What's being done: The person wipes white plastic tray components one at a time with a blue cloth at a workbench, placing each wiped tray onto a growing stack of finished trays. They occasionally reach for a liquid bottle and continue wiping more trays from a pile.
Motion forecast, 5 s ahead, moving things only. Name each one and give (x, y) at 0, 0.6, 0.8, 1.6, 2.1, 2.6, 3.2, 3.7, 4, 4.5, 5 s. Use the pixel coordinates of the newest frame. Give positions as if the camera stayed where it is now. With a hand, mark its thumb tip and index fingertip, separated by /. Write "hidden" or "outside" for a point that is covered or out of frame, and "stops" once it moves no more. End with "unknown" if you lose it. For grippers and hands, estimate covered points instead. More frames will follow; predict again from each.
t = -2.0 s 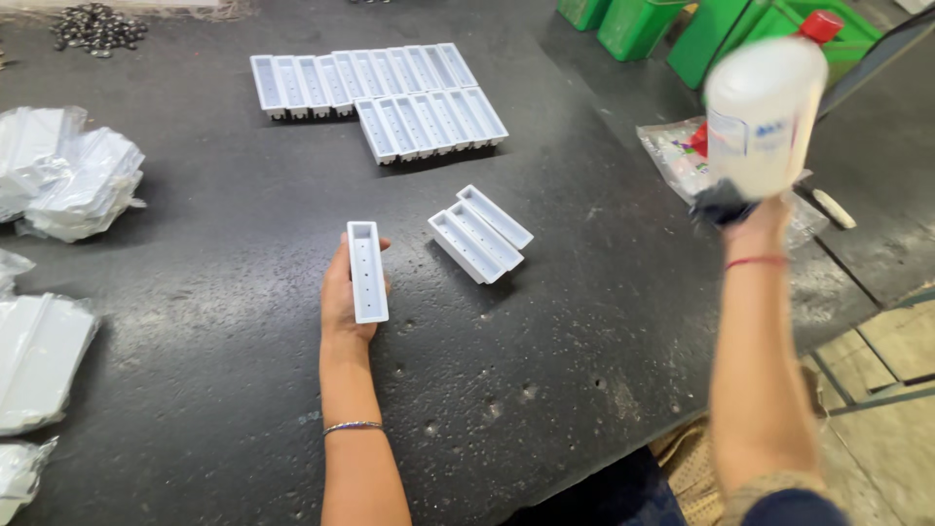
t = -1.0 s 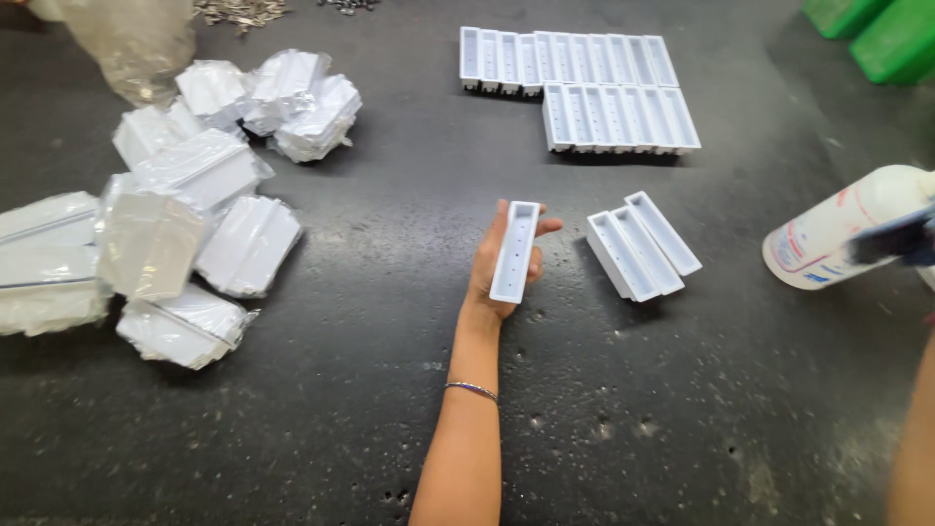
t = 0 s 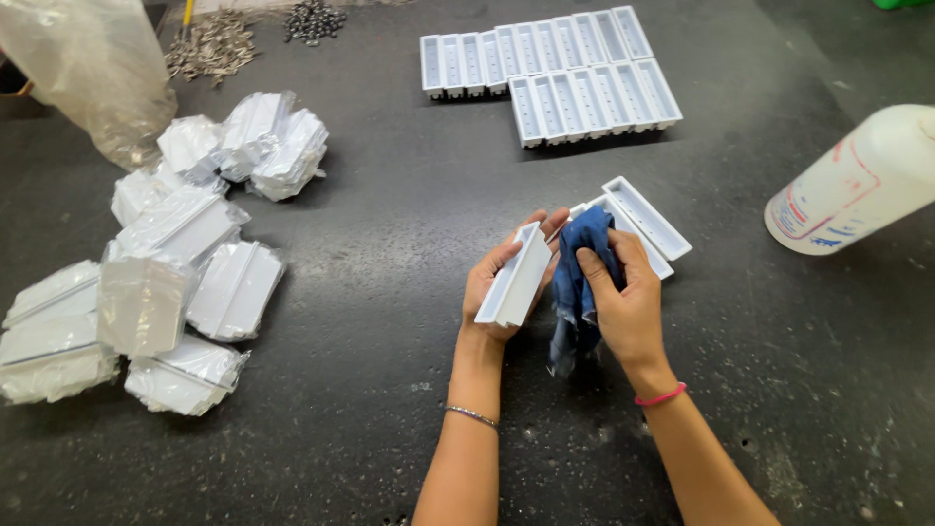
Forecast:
blue cloth: (581, 278) (509, 277) (444, 336) (533, 283) (541, 287) (531, 301) (523, 332) (518, 340) (516, 337) (555, 269) (509, 282)
white plastic tray: (514, 276) (500, 315) (448, 271) (446, 272) (455, 274) (452, 273) (482, 260) (489, 256) (474, 261) (512, 288) (502, 281)
left hand: (517, 244)/(545, 213) (494, 248)/(529, 223) (434, 231)/(463, 201) (435, 225)/(462, 192) (432, 231)/(456, 196) (424, 235)/(440, 197) (429, 228)/(437, 193) (458, 221)/(487, 200) (449, 223)/(465, 211) (497, 232)/(519, 218) (479, 240)/(513, 224)
right hand: (581, 255)/(584, 236) (520, 303)/(508, 273) (476, 349)/(448, 329) (534, 265)/(525, 253) (538, 267)/(530, 253) (529, 279)/(517, 268) (531, 285)/(517, 274) (526, 291)/(510, 275) (520, 294)/(509, 280) (548, 274)/(563, 240) (525, 312)/(511, 282)

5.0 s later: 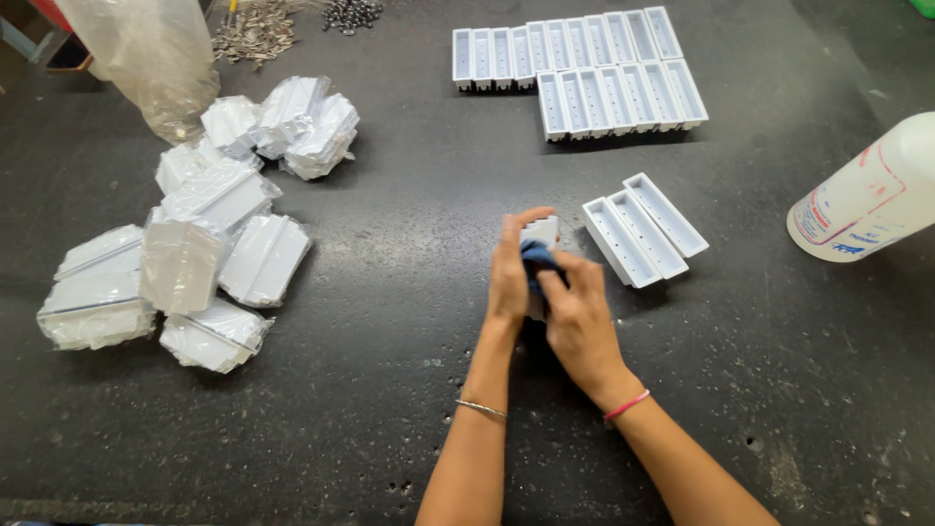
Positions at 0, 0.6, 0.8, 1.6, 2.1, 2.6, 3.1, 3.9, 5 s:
blue cloth: (539, 267) (575, 250) (638, 225) (694, 234) (695, 230) (684, 222) (594, 248) (575, 225) (564, 266)
white plastic tray: (538, 260) (453, 229) (476, 223) (519, 114) (528, 104) stops
white plastic tray: (619, 244) (619, 244) (619, 244) (619, 244) (619, 244) (557, 245) (540, 266) (562, 288) (545, 255)
left hand: (511, 225)/(544, 212) (419, 210)/(415, 186) (463, 214)/(429, 185) (511, 143)/(491, 125) (542, 184)/(525, 190) (520, 220)/(526, 226) (535, 219)/(557, 228) (568, 224)/(584, 221) (548, 214)/(567, 209)
right hand: (553, 298)/(541, 268) (580, 265)/(577, 241) (636, 230)/(644, 210) (707, 211)/(731, 194) (717, 211)/(736, 196) (696, 205)/(705, 184) (592, 241)/(605, 216) (594, 250)/(574, 231) (598, 281)/(577, 259)

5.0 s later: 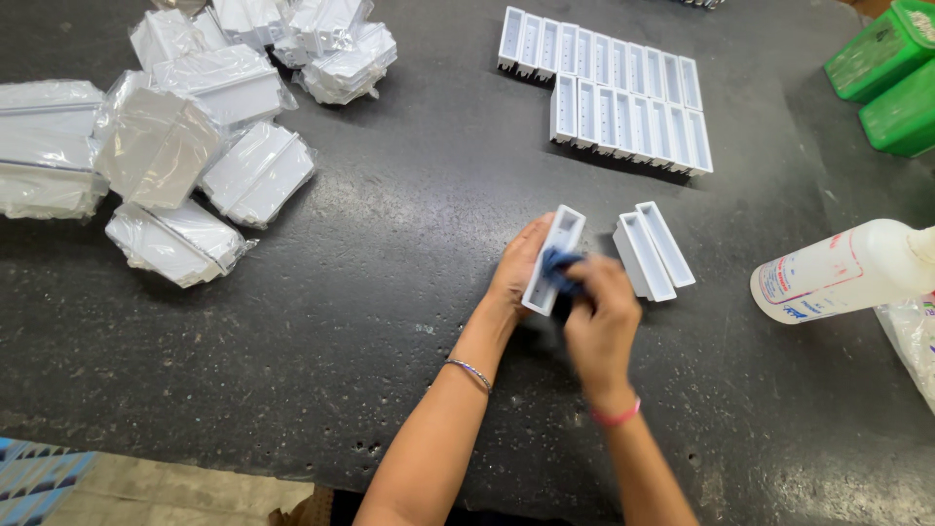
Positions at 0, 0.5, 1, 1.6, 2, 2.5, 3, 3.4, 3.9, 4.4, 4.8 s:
blue cloth: (560, 275) (536, 306) (598, 240) (578, 257) (550, 364) (597, 276) (581, 282) (522, 282) (513, 311) (496, 294) (539, 290)
white plastic tray: (552, 260) (559, 253) (565, 263) (553, 268) (542, 241) (527, 242) (548, 280) (508, 271) (464, 242) (477, 241) (499, 213)
left hand: (546, 220)/(563, 220) (547, 210)/(566, 209) (565, 218)/(578, 213) (549, 209)/(564, 204) (528, 197)/(551, 192) (519, 204)/(539, 185) (552, 236)/(584, 225) (494, 211)/(530, 195) (432, 184)/(469, 161) (428, 193)/(476, 177) (470, 195)/(477, 169)
right hand: (588, 296)/(575, 272) (550, 331)/(540, 300) (598, 211)/(607, 195) (579, 250)/(579, 230) (576, 369)/(551, 357) (608, 248)/(610, 230) (580, 261)/(591, 238) (524, 296)/(522, 268) (523, 327)/(501, 311) (513, 313)/(494, 292) (539, 279)/(530, 261)

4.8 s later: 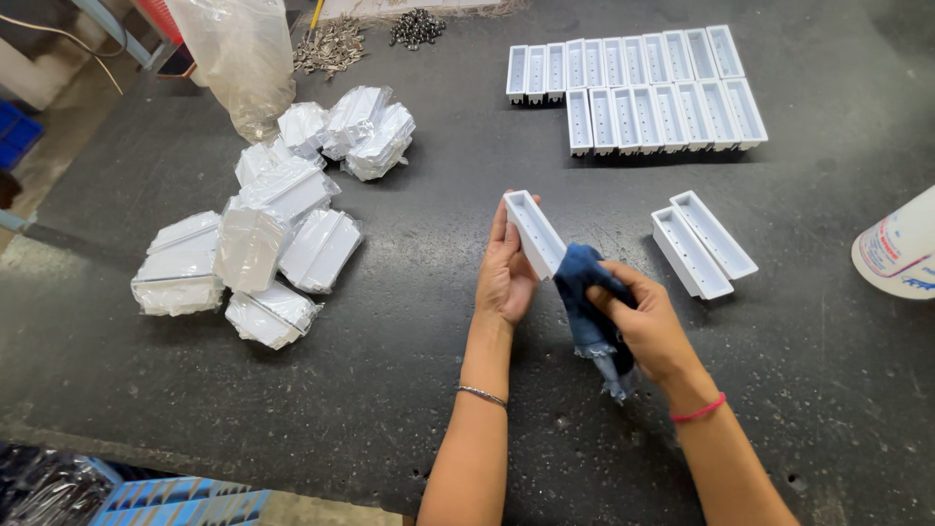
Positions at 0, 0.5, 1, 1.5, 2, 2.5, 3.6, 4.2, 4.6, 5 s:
blue cloth: (592, 304) (622, 299) (632, 261) (536, 302) (596, 301) (599, 291) (736, 255) (691, 250) (614, 257) (530, 298)
white plastic tray: (535, 235) (527, 252) (608, 258) (496, 246) (492, 238) (508, 214) (546, 117) stops
white plastic tray: (691, 254) (691, 254) (691, 254) (691, 254) (691, 254) (691, 254) (691, 254) (587, 248) (563, 271) (508, 250)
left hand: (506, 225)/(511, 198) (494, 227)/(533, 219) (597, 250)/(606, 234) (460, 227)/(492, 212) (471, 218)/(471, 200) (499, 240)/(479, 228) (568, 159)/(544, 156) (547, 228)/(558, 233) (563, 237)/(583, 236) (516, 219)/(529, 209)
right hand: (589, 293)/(577, 276) (615, 277)/(604, 261) (618, 263)/(636, 238) (552, 327)/(541, 296) (588, 289)/(587, 260) (591, 282)/(593, 254) (766, 226)/(783, 217) (710, 222)/(720, 209) (612, 256)/(621, 233) (552, 315)/(538, 292)

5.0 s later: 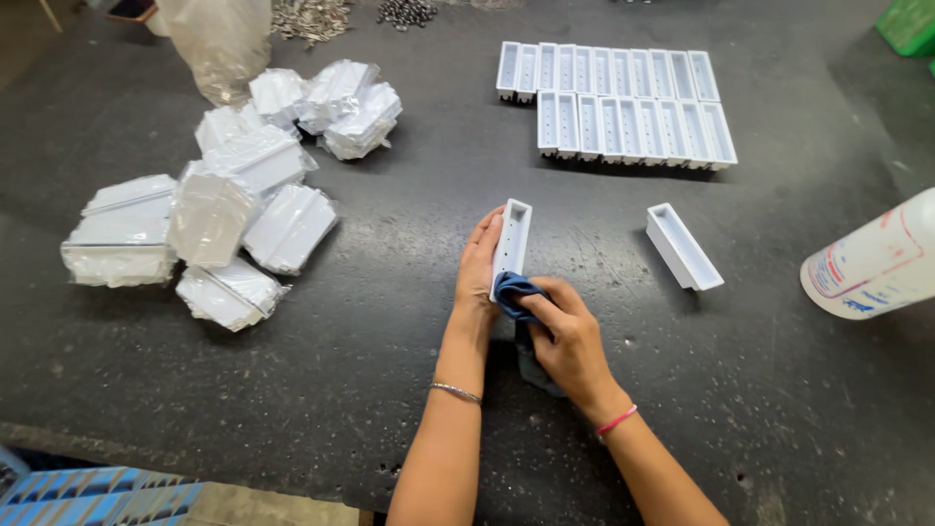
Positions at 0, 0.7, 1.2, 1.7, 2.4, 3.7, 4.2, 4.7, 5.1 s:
blue cloth: (517, 300) (610, 256) (509, 299) (518, 287) (552, 283) (597, 297) (608, 297) (596, 286) (619, 270)
white plastic tray: (510, 250) (577, 299) (514, 249) (523, 245) (565, 264) (529, 260) (551, 298) (548, 297) (554, 308)
left hand: (503, 219)/(516, 210) (579, 246)/(587, 240) (487, 221)/(499, 211) (504, 218)/(515, 209) (541, 227)/(552, 221) (511, 227)/(526, 222) (563, 258)/(580, 267) (556, 259)/(572, 263) (566, 272)/(583, 280)
right hand: (537, 318)/(526, 295) (609, 278)/(605, 255) (539, 314)/(517, 294) (546, 310)/(536, 284) (553, 302)/(552, 274) (646, 248)/(631, 238) (653, 250)/(627, 245) (609, 268)/(602, 254) (644, 248)/(619, 242)

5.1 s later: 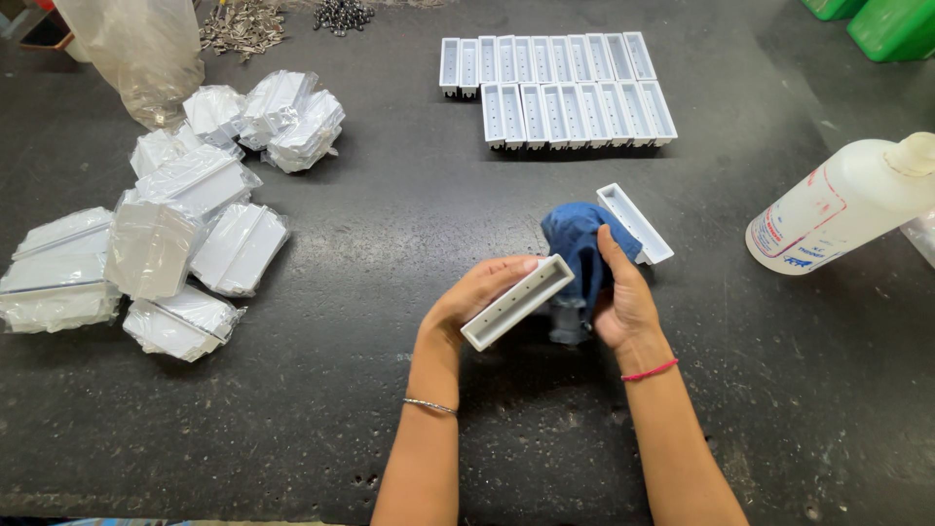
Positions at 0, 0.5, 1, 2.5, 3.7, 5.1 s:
blue cloth: (584, 256) (590, 250) (540, 269) (527, 302) (516, 325) (570, 309)
white plastic tray: (517, 302) (504, 289) (504, 268) (515, 255) (499, 246) (493, 241)
left hand: (532, 264)/(550, 269) (513, 250)/(533, 246) (498, 230)/(512, 222) (504, 228)/(511, 219) (480, 217)/(493, 206) (472, 208)/(492, 195)
right hand: (604, 232)/(582, 228) (589, 239)/(592, 227) (534, 281)/(540, 257) (533, 313)/(521, 293) (532, 348)/(519, 322) (555, 315)/(550, 293)

